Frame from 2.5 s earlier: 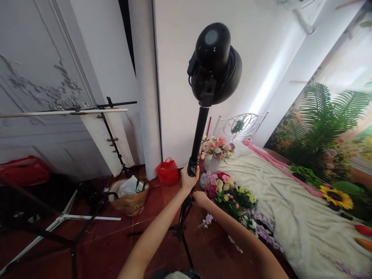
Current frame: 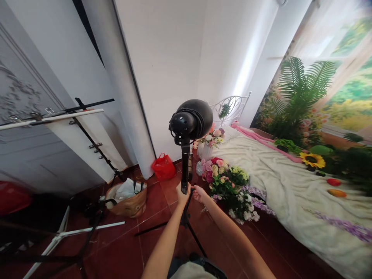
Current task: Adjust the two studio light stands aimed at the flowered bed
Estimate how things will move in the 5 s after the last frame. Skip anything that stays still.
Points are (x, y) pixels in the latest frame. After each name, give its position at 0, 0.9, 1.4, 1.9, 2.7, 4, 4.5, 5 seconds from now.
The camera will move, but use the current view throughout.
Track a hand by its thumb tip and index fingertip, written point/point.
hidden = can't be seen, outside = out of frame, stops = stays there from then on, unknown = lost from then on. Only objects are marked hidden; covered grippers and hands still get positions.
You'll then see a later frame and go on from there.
right hand: (193, 183)/(191, 187) (193, 190)/(192, 191) (191, 187)/(194, 195) (190, 186)/(191, 193) (192, 185)/(192, 192) outside unknown

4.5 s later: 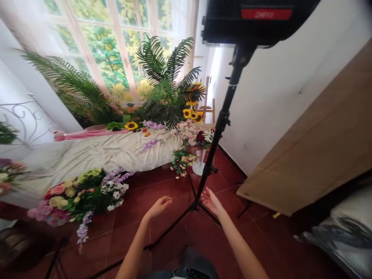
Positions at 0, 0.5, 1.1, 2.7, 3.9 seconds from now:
black stand with red-labeled ZHEYU studio light: (227, 101) (227, 101) (227, 97) (216, 133) (217, 140)
left hand: (174, 201)/(173, 201) (235, 128)/(225, 115) (242, 116)/(233, 119) unknown
right hand: (206, 189)/(204, 194) (221, 169)/(225, 173) (219, 167)/(224, 173) (220, 170)/(218, 167) (220, 166)/(218, 175)

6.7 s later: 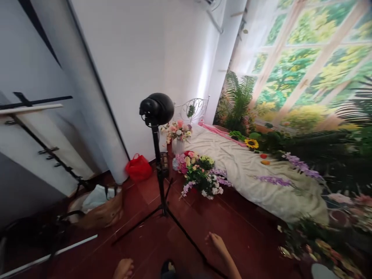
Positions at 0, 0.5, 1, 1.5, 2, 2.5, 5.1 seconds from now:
black stand with round reflector lamp: (157, 147) (157, 147) (156, 141) (156, 142) (157, 143) (156, 141) (156, 133)
left hand: (136, 257)/(135, 259) (159, 181)/(155, 176) (162, 163)/(158, 160) (161, 162)/(159, 161) (162, 162)/(159, 161) (161, 162)/(160, 161) (161, 166)/(161, 168)
right hand: (208, 231)/(209, 237) (173, 186)/(173, 182) (167, 172)/(165, 168) (165, 171)/(163, 167) (167, 170)/(164, 165) (167, 172)/(166, 168) (151, 153)/(154, 155)

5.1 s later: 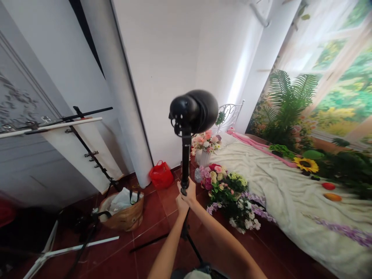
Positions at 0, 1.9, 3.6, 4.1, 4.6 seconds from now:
black stand with round reflector lamp: (186, 155) (186, 136) stops
right hand: (179, 181)/(182, 183) (191, 193)/(191, 195) (192, 194)/(194, 200) unknown

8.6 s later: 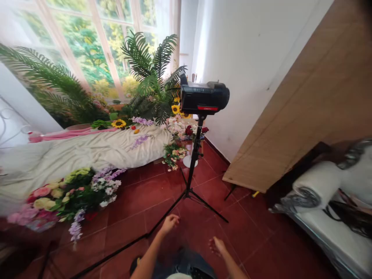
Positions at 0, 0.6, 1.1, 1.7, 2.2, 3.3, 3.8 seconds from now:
left hand: (180, 217)/(178, 220) (206, 129)/(203, 127) (207, 130)/(206, 133) stops
right hand: (213, 235)/(211, 242) (210, 176)/(206, 178) (200, 151)/(202, 154) (200, 152)/(204, 154) (202, 149)/(200, 154) (205, 154)/(203, 155) (203, 159)/(203, 151)

